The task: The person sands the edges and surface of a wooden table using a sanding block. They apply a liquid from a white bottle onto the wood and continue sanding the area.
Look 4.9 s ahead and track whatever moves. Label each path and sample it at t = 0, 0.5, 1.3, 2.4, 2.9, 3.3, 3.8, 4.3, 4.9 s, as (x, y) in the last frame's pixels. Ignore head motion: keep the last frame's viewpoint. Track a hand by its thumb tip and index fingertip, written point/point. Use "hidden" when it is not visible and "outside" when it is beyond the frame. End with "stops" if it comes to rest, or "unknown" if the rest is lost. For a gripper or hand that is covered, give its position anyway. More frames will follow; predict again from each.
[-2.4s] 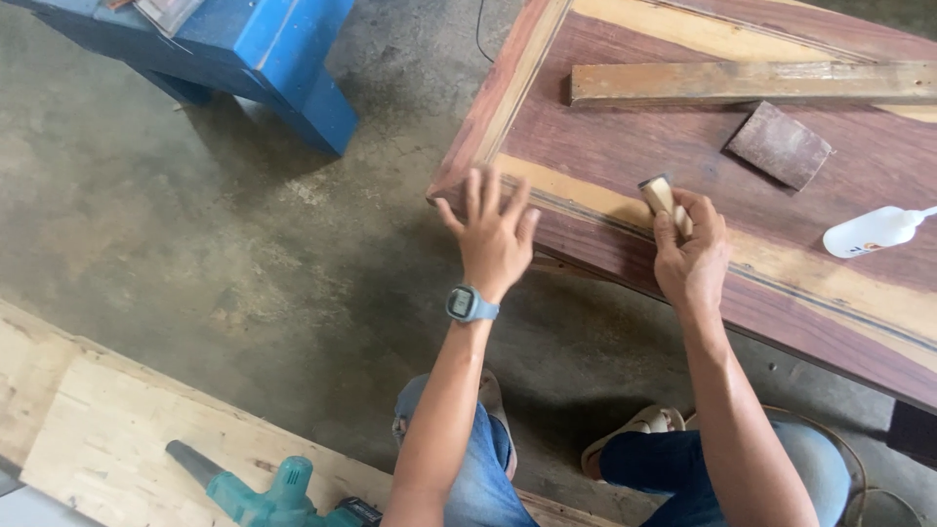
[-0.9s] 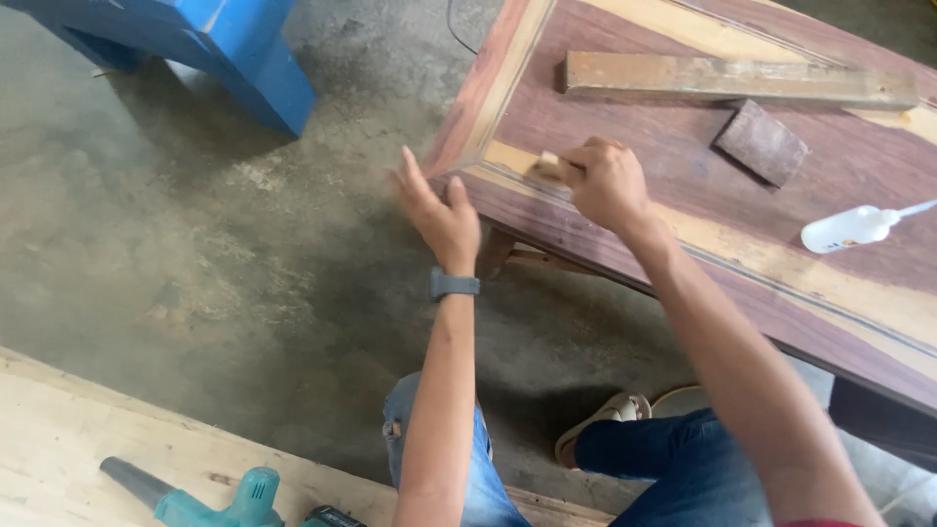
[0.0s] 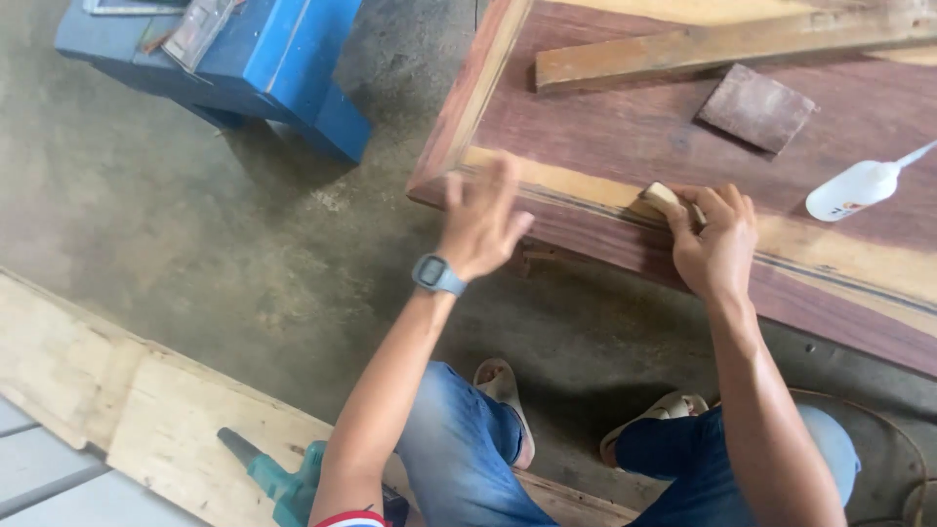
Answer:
small wooden sanding block with sandpaper: (674, 203) (668, 210) (665, 208) (664, 206) (665, 206) (663, 207) (664, 207) (648, 208) (658, 214)
left hand: (531, 212)/(518, 161) (526, 223)/(516, 146) (521, 226)/(515, 175) (530, 226)/(525, 176) (531, 226)/(514, 168) (530, 223)/(503, 156) (530, 221)/(529, 176) (515, 218)/(501, 180) (469, 208)/(476, 218)
right hand: (666, 206)/(675, 191) (670, 212)/(672, 200) (668, 210)/(667, 198) (669, 209)/(668, 197) (670, 205)/(668, 196) (668, 209)/(667, 197) (668, 207)/(666, 197) (644, 222)/(651, 207) (784, 209)/(873, 176)

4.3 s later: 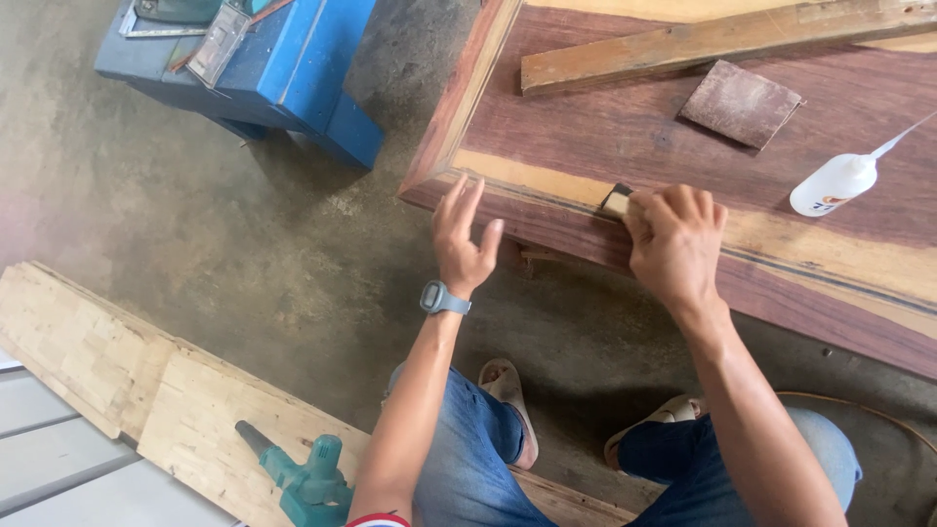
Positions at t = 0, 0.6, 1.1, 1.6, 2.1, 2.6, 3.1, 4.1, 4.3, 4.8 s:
white glue bottle with long nozzle: (833, 184) (827, 188) (635, 213) (611, 206) (601, 206) (600, 206) (597, 205) (596, 207) (595, 206) (599, 198)
left hand: (500, 218)/(485, 182) (450, 208)/(459, 218) (422, 210)/(437, 205) stops
right hand: (630, 220)/(636, 206) (765, 206)/(855, 170) (613, 239)/(661, 196) (610, 207)/(616, 191) (596, 208)/(605, 192) (592, 208)/(603, 194) (590, 206)/(600, 192) (588, 207)/(597, 194) (588, 207)/(597, 194) (601, 203)/(603, 187)

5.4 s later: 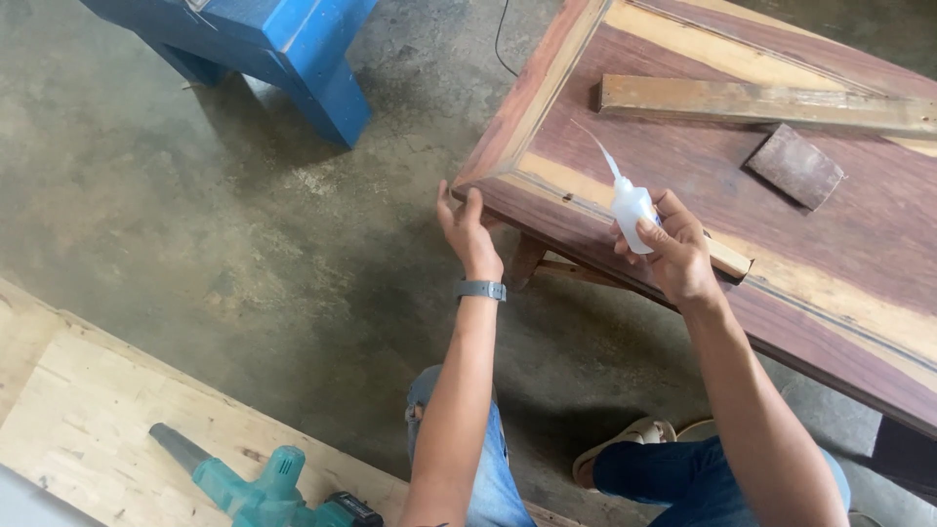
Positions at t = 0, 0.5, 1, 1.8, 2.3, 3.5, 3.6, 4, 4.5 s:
small wooden sanding block with sandpaper: (720, 255) (720, 255) (720, 255) (720, 255) (720, 255) (697, 250) (728, 237) (858, 261) (936, 302)
white glue bottle with long nozzle: (635, 217) (634, 209) (634, 213) (622, 220) (648, 204) (837, 216) stops
left hand: (468, 185)/(441, 181) (487, 176)/(475, 142) (499, 171)/(519, 157) (485, 178)/(477, 141) (516, 200)/(542, 185) (485, 177)/(437, 161) (486, 178)/(442, 159) (563, 204)/(566, 172) (682, 298)/(677, 250)
right hand: (639, 222)/(631, 201) (633, 206)/(632, 194) (634, 210)/(636, 201) (606, 214)/(610, 212) (641, 207)/(646, 184) (710, 263)/(716, 255) (720, 257)/(742, 238) (819, 273)/(930, 241) outside

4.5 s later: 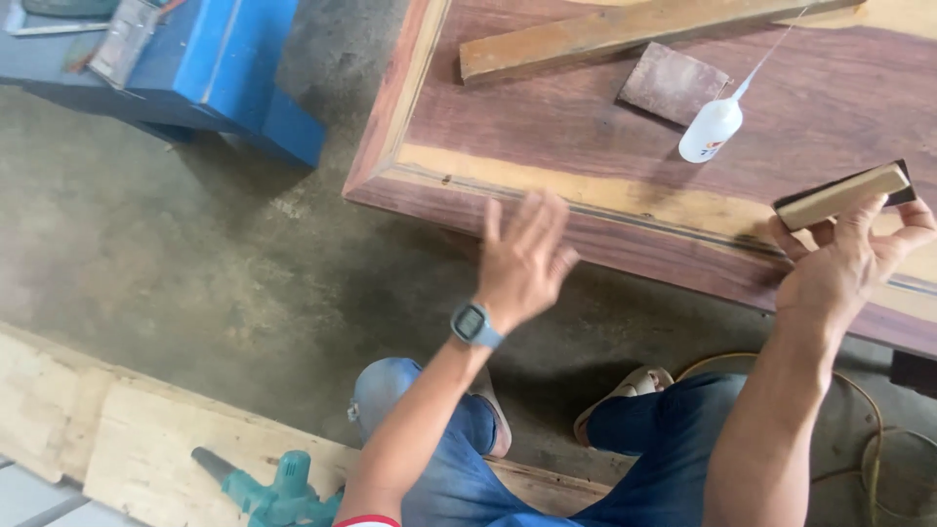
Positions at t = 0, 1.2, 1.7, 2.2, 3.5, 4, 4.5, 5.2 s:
small wooden sanding block with sandpaper: (842, 196) (858, 204) (612, 203) (527, 189) (498, 188) (485, 200) (464, 178) (473, 171)
left hand: (578, 250)/(569, 202) (549, 264)/(567, 274) (479, 208)/(484, 221) (413, 183)/(426, 177) (454, 197)/(453, 185) (442, 196)/(439, 189) (432, 196)/(430, 183) (441, 195)/(441, 183)
right hand: (877, 193)/(891, 201) (892, 233)/(833, 172) (638, 232)/(614, 192) (535, 203)/(534, 205) (516, 199)/(517, 183) (493, 204)/(501, 202) (466, 181)/(478, 181) (475, 185)/(481, 159)

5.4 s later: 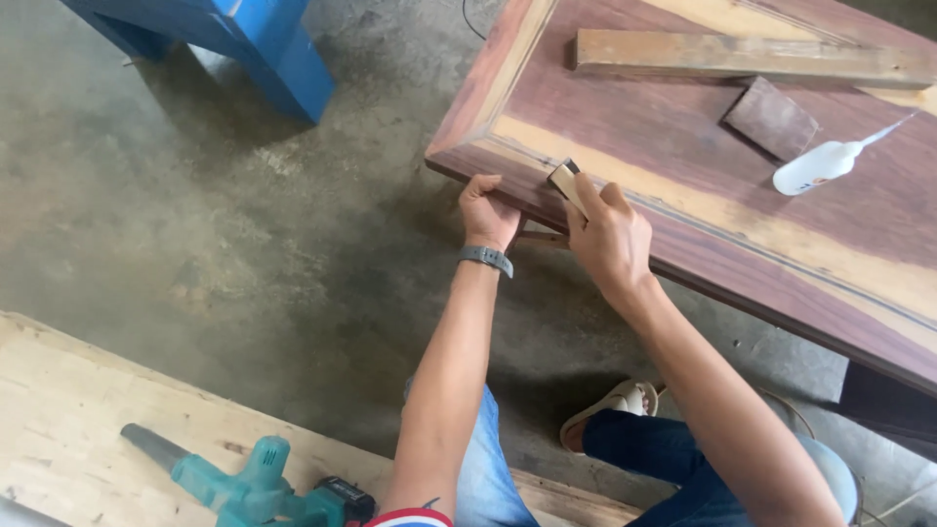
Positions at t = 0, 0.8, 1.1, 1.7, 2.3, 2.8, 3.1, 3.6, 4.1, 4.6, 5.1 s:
small wooden sanding block with sandpaper: (574, 190) (571, 166) (579, 189) (570, 155) (567, 164) (557, 158) (564, 160) (567, 160) (581, 179) (579, 171) (565, 155)
right hand: (565, 199)/(574, 173) (563, 183)/(573, 159) (572, 209)/(581, 180) (565, 171)/(574, 149) (559, 179)/(571, 154) (551, 175)/(561, 148) (554, 176)/(565, 155) (561, 180)/(571, 151) (575, 199)/(587, 171) (570, 183)/(581, 160) (558, 172)/(568, 152)

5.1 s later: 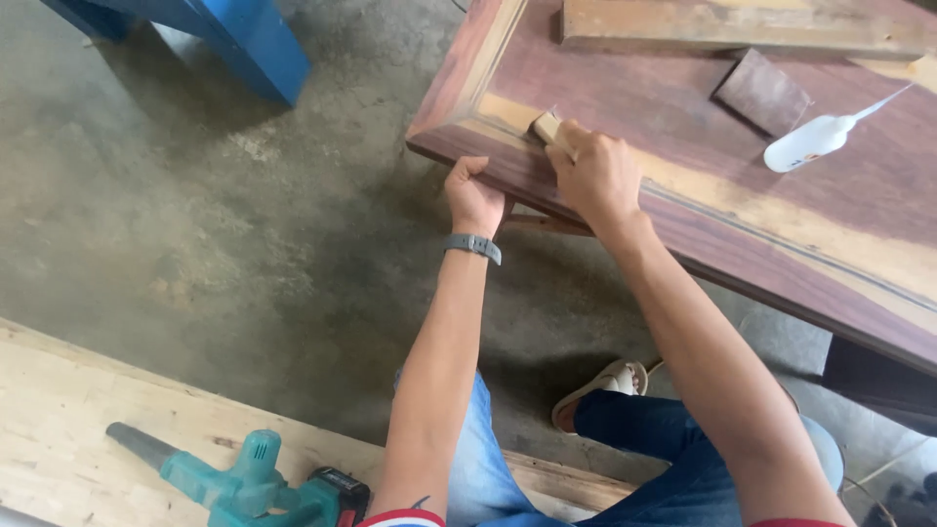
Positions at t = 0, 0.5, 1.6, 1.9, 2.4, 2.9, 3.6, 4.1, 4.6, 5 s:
small wooden sanding block with sandpaper: (555, 135) (636, 176) (608, 175) (551, 169) (533, 109) (507, 82) (513, 161) (516, 148) (452, 63) (436, 54)
left hand: (486, 161)/(483, 154) (517, 160)/(523, 114) (548, 178)/(545, 145) (463, 155)/(423, 119) (427, 139)/(401, 120) (428, 141)/(406, 127) (414, 133)/(407, 122) (501, 163)/(507, 136) (450, 74)/(443, 55) (439, 66)/(432, 53)
right hand: (548, 153)/(558, 131) (627, 190)/(645, 168) (607, 189)/(624, 183) (553, 192)/(567, 172) (536, 127)/(550, 133) (506, 92)/(518, 107) (517, 174)/(528, 169) (518, 171)/(518, 146) (693, 241)/(690, 215) (714, 259)/(722, 231)

